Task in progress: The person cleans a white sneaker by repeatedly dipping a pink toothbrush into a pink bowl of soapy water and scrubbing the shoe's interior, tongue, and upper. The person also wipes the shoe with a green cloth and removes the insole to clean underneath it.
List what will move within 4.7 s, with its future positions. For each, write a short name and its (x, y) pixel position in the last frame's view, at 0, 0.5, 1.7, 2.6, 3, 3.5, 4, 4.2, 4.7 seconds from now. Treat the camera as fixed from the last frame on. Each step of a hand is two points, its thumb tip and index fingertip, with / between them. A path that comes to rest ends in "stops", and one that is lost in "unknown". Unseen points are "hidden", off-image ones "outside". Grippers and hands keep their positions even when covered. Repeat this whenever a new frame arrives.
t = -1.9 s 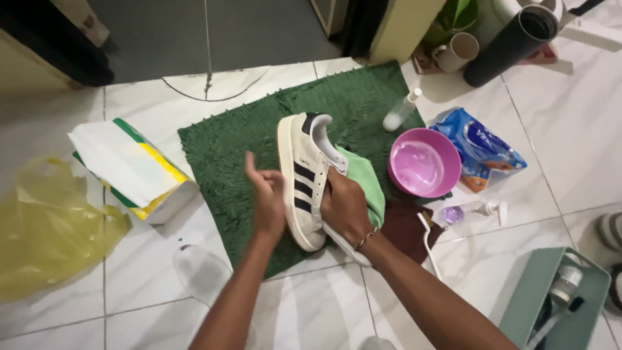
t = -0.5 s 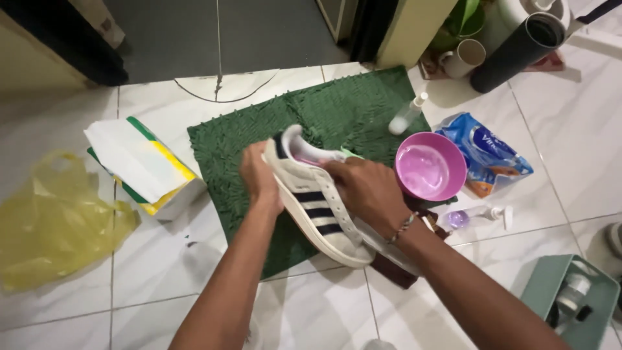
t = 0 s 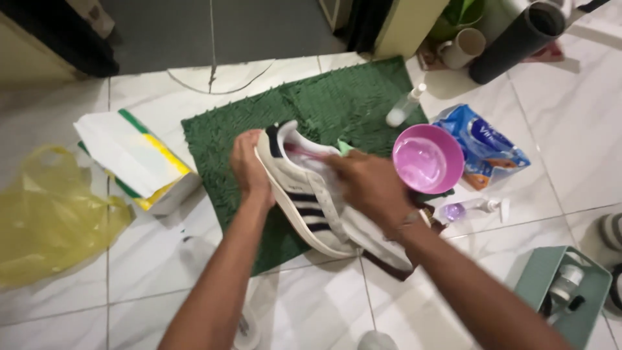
white sneaker with black stripes: (307, 194) (301, 180) (292, 185) (296, 189) (290, 184) (303, 197) (308, 210) (306, 207) (299, 197)
pink toothbrush: (311, 154) (313, 161) (323, 153) (303, 146) (318, 156) (318, 152) (323, 143) (323, 140) (331, 157)
left hand: (247, 137)/(260, 130) (235, 136)/(246, 126) (236, 122)/(247, 117) (239, 124)/(255, 117) (233, 123)/(254, 119) (247, 133)/(261, 130) (264, 134)/(278, 137) (264, 133)/(276, 134) (253, 122)/(269, 123)
right hand: (336, 177)/(320, 163) (337, 177)/(323, 162) (355, 158)/(344, 152) (335, 168)/(319, 156) (355, 167)/(336, 157) (359, 154)/(335, 148) (351, 150)/(328, 147) (357, 140)/(333, 143) (366, 146)/(348, 149)

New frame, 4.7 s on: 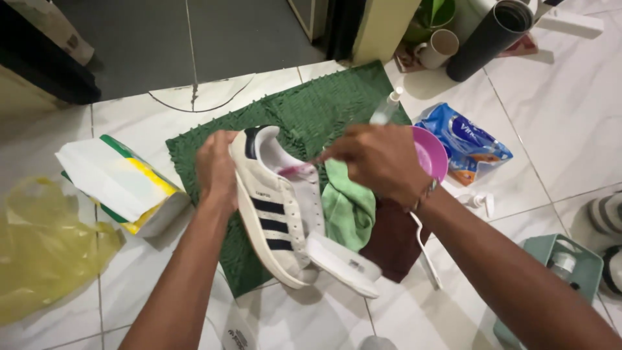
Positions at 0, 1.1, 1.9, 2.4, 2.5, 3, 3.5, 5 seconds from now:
white sneaker with black stripes: (278, 207) (276, 204) (280, 203) (278, 201) (278, 201) (305, 216) (302, 223) (298, 238)
pink toothbrush: (304, 165) (313, 162) (413, 174) (420, 201) (417, 197) (330, 166) (336, 172) (318, 172)
left hand: (224, 136)/(242, 136) (226, 132)/(243, 133) (217, 153)/(233, 145) (212, 154)/(234, 148) (213, 151)/(235, 145) (242, 156)/(259, 155) (247, 158)/(260, 163) (250, 163)/(270, 158)
right hand: (338, 152)/(321, 156) (351, 155)/(330, 154) (427, 179)/(423, 177) (426, 208)/(423, 202) (421, 206)/(421, 198) (351, 163)/(353, 161) (355, 166)/(356, 164) (342, 168)/(342, 164)

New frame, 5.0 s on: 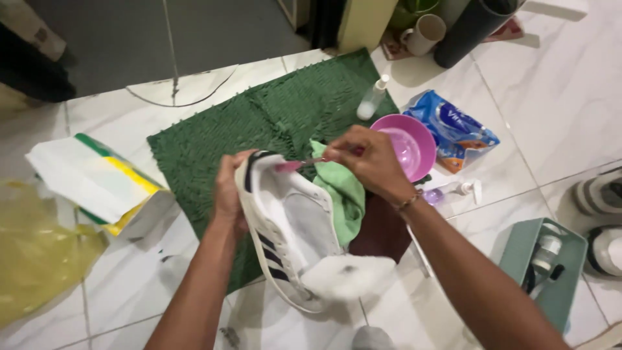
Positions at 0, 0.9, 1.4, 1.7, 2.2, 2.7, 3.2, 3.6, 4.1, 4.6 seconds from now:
white sneaker with black stripes: (289, 229) (275, 209) (280, 228) (279, 231) (280, 225) (277, 226) (275, 221) (279, 224) (295, 221) (298, 220)
pink toothbrush: (306, 162) (305, 173) (330, 202) (334, 181) (334, 183) (337, 172) (341, 176) (328, 200) (322, 164) (318, 162)
left hand: (236, 155)/(257, 150) (218, 138)/(240, 135) (242, 147)/(262, 149) (236, 145)/(261, 147) (238, 141)/(262, 145) (233, 143)/(258, 145) (232, 139)/(253, 141) (239, 140)/(263, 141) (241, 144)/(268, 139) (246, 151)/(263, 141)
right hand: (331, 157)/(331, 153) (329, 165)/(329, 164) (343, 163)/(352, 167) (355, 142)/(364, 149) (358, 149)/(368, 156) (364, 141)/(374, 152) (368, 145)/(381, 158) (352, 163)/(366, 172) (346, 139)/(358, 151) (342, 142)/(354, 154)

